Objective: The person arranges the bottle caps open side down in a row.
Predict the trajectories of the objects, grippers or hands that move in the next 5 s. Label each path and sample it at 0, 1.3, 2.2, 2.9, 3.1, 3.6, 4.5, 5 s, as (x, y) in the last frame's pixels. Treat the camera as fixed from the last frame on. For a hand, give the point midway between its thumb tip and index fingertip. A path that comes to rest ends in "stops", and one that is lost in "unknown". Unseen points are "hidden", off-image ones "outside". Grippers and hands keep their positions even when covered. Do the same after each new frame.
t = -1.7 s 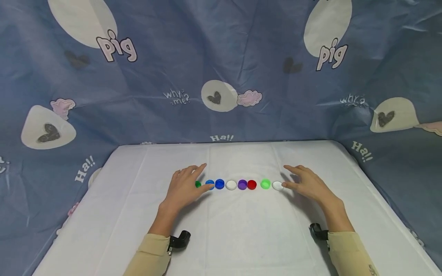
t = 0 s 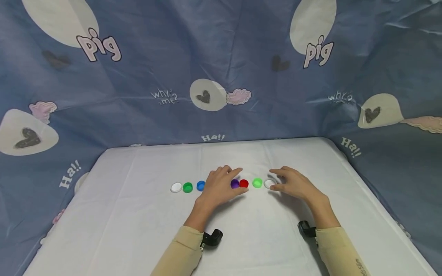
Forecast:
white bottle cap: (269, 183) (269, 183) (269, 183) (270, 183) (269, 181) (270, 179) (269, 175) (269, 174)
left hand: (240, 179) (259, 180) (262, 183) (263, 183) (263, 181) (263, 177) (262, 175) (261, 174)

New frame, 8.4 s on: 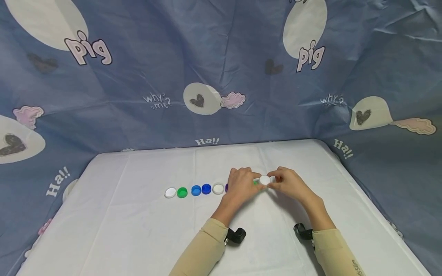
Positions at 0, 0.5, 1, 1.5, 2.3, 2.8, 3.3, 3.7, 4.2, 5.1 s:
light green bottle cap: (256, 183) (256, 183) (256, 183) (256, 183) (251, 185) (251, 184) (250, 181) (254, 178) (255, 177) (253, 174)
left hand: (259, 181) (259, 184) (259, 185) (254, 185) (248, 185) (248, 185) (246, 181) (248, 179) (250, 178) (247, 174)
right hand: (263, 181) (263, 185) (263, 186) (261, 185) (252, 187) (250, 185) (247, 181) (251, 180) (253, 178) (250, 177)

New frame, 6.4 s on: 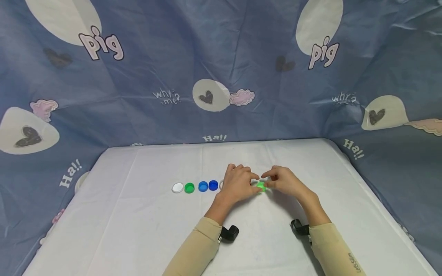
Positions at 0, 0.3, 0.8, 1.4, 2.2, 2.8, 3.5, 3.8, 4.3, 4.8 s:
light green bottle cap: (261, 186) (261, 186) (261, 186) (261, 180) (261, 179) (259, 174) stops

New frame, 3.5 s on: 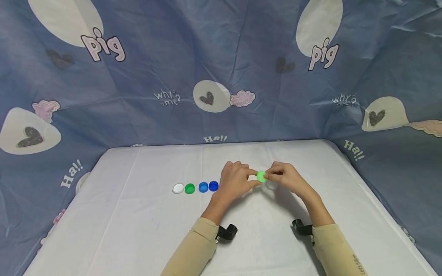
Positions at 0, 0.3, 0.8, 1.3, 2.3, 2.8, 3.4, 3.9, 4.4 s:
left hand: (255, 178) (257, 176) (258, 177) (255, 176) (254, 178) (253, 181) (253, 184) (253, 184) (250, 185)
right hand: (259, 176) (261, 176) (260, 177) (257, 176) (256, 178) (256, 182) stops

